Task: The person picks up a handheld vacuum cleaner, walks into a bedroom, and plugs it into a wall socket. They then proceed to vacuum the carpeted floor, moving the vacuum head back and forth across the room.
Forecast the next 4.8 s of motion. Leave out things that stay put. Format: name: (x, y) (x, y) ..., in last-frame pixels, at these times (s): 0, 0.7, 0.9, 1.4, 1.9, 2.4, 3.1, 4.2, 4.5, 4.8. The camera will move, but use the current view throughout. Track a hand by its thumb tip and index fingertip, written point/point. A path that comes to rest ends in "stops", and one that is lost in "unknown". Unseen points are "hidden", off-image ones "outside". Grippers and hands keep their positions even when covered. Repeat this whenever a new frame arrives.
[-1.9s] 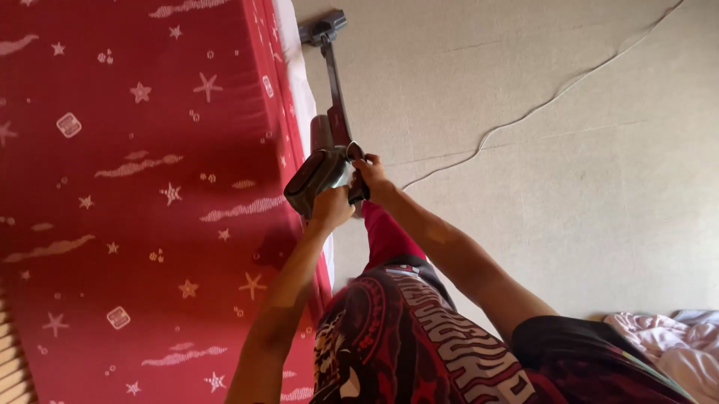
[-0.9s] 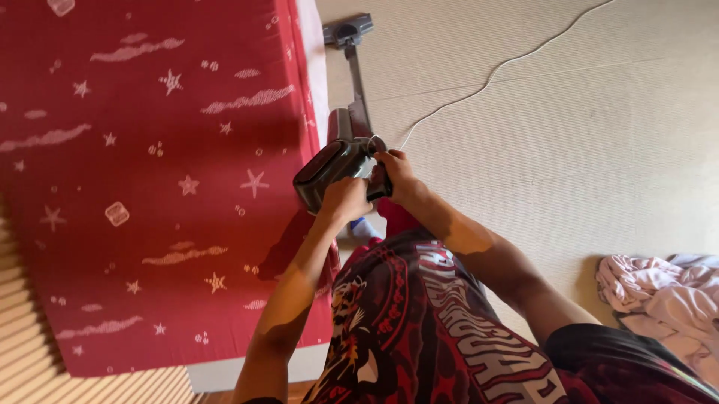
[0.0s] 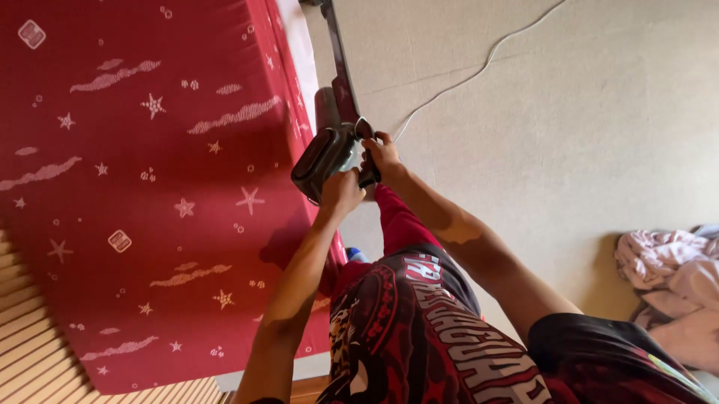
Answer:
black corded stick vacuum cleaner: (338, 140) (343, 248) (339, 222) (345, 153) (372, 243) (370, 231) (385, 106) (452, 187) (458, 115) (468, 76)
left hand: (362, 190)/(356, 181) (371, 304)/(364, 276) (365, 276)/(359, 261) (374, 203)/(367, 192) (394, 305)/(386, 292) (379, 294)/(379, 288) (416, 145)/(406, 136) (476, 237)/(475, 229) (489, 163)/(483, 154) (496, 118)/(486, 111)
right hand: (363, 141)/(376, 134) (379, 229)/(382, 233) (372, 212)/(377, 207) (377, 145)/(380, 153) (398, 232)/(401, 235) (401, 219)/(405, 223) (417, 96)/(424, 106) (480, 180)/(477, 187) (490, 114)/(488, 124) (499, 70)/(499, 79)

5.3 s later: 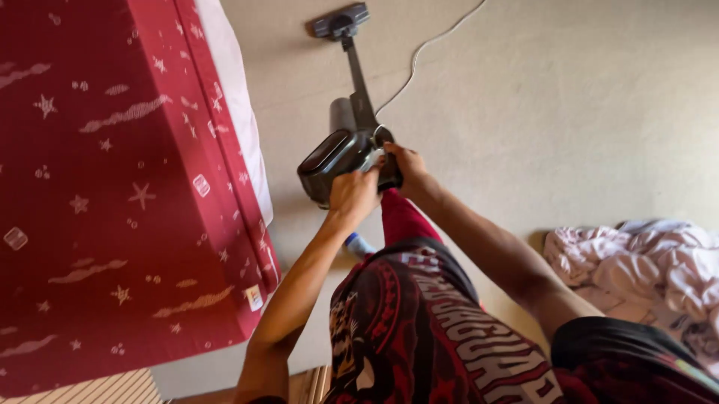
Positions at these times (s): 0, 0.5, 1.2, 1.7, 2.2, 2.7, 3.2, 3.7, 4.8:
black corded stick vacuum cleaner: (349, 147) (361, 189) (381, 54) (408, 118) (438, 182) (451, 91) (464, 32) (501, 93) (539, 31)
left hand: (379, 192)/(372, 182) (391, 235)/(383, 228) (405, 92)/(400, 85) (432, 165)/(427, 151) (472, 234)/(462, 218) (483, 135)/(471, 132) (493, 72)/(485, 70) (533, 140)/(525, 131) (581, 73)/(570, 67)
right hand: (386, 143)/(387, 152) (400, 186)/(401, 194) (409, 50)/(417, 58) (437, 115)/(439, 123) (470, 176)/(468, 184) (485, 92)/(482, 102) (495, 28)/(494, 38) (532, 93)/(528, 102) (565, 35)/(561, 46)

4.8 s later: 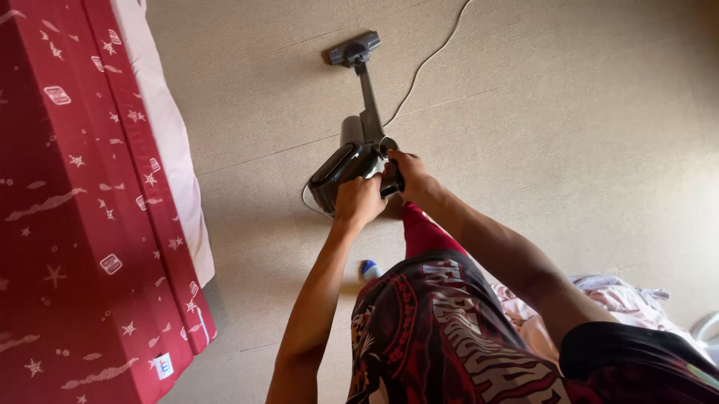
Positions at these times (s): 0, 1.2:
black corded stick vacuum cleaner: (357, 155) (431, 191)
left hand: (383, 197)/(377, 189) (467, 235)/(458, 228)
right hand: (391, 152)/(393, 159) (467, 185)/(466, 193)

